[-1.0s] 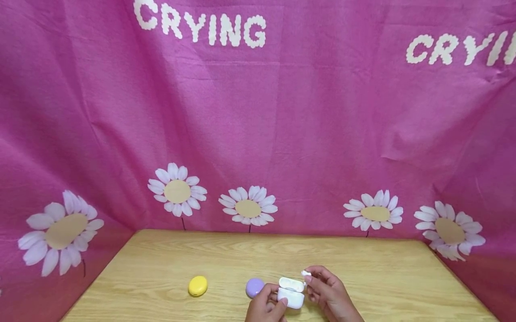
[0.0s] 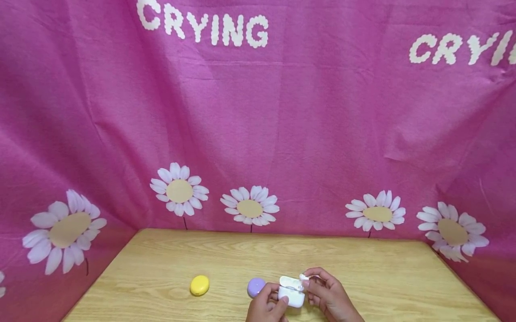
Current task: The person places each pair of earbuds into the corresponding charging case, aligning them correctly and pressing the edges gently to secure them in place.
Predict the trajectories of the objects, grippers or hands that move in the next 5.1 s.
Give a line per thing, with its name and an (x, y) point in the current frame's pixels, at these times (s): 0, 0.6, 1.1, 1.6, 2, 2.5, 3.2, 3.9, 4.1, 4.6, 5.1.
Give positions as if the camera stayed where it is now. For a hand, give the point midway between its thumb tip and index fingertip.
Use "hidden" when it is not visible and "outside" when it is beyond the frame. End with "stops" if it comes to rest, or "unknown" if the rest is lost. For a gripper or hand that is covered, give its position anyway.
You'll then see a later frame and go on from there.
white earbud: (303, 277) (303, 281) (302, 282) (301, 282) (300, 283) (299, 283) (299, 285) (298, 287) (297, 287) stops
right hand: (306, 274) (303, 277) (302, 278) (300, 278) (300, 277) (299, 278) (301, 278) (300, 279) stops

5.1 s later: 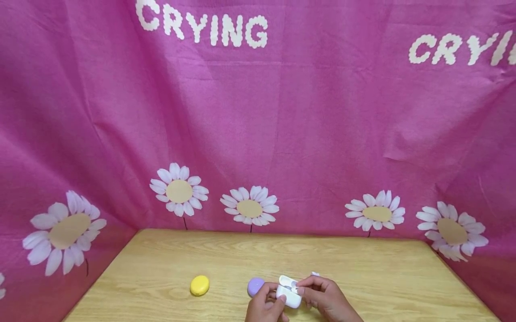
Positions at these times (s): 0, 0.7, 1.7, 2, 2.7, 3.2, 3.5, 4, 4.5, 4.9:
right hand: (299, 283) (300, 283) (302, 279) (304, 277) (319, 262) (325, 259) (323, 264) (319, 266) (314, 266) (313, 268)

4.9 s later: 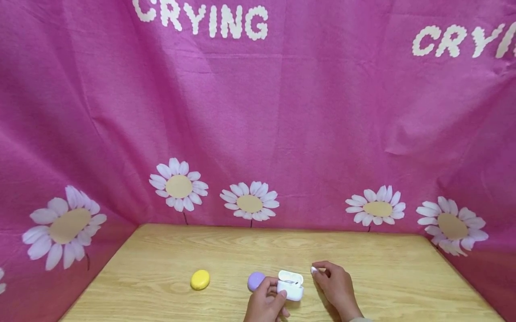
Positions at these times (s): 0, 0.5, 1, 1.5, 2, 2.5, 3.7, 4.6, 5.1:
white earbud: (314, 270) (313, 270) (315, 269) (317, 264) (319, 260) stops
right hand: (313, 262) (313, 263) (314, 263) (316, 258) stops

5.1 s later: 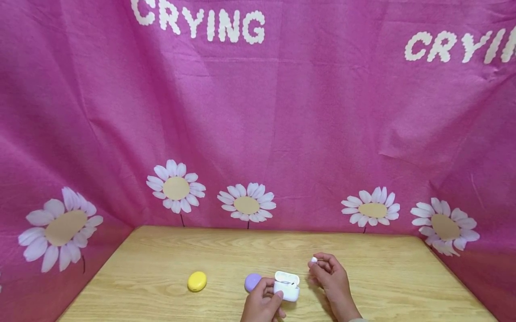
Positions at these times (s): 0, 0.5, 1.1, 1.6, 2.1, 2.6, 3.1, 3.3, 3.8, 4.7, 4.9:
white earbud: (314, 260) (313, 259) (313, 260) (313, 261) (311, 260) (309, 257) (302, 255) (299, 255) (294, 258) (290, 264) (289, 265)
right hand: (313, 255) (312, 255) (312, 254) (311, 254) (311, 254) (308, 252) (301, 251) (298, 252) (294, 255) (291, 261) (290, 263)

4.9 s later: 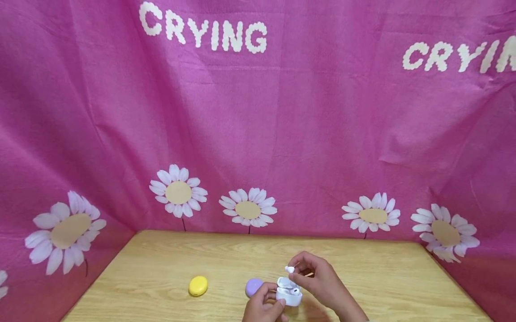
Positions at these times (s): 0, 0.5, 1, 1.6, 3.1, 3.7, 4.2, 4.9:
white earbud: (289, 269) (287, 277) (287, 282) (285, 286) stops
right hand: (291, 267) (289, 273) (290, 278) (288, 282) (290, 283) (289, 282) stops

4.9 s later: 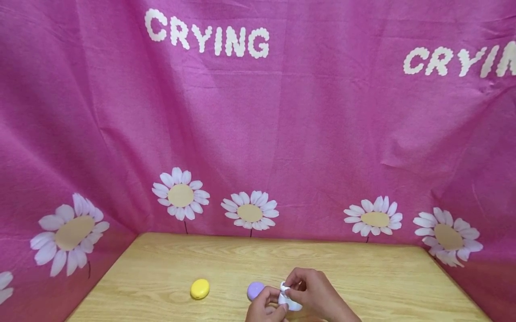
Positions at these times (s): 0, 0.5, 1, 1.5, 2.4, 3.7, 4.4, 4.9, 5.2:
right hand: (287, 283) (288, 285) (287, 286) (287, 285) (287, 283) (298, 287) (299, 296) stops

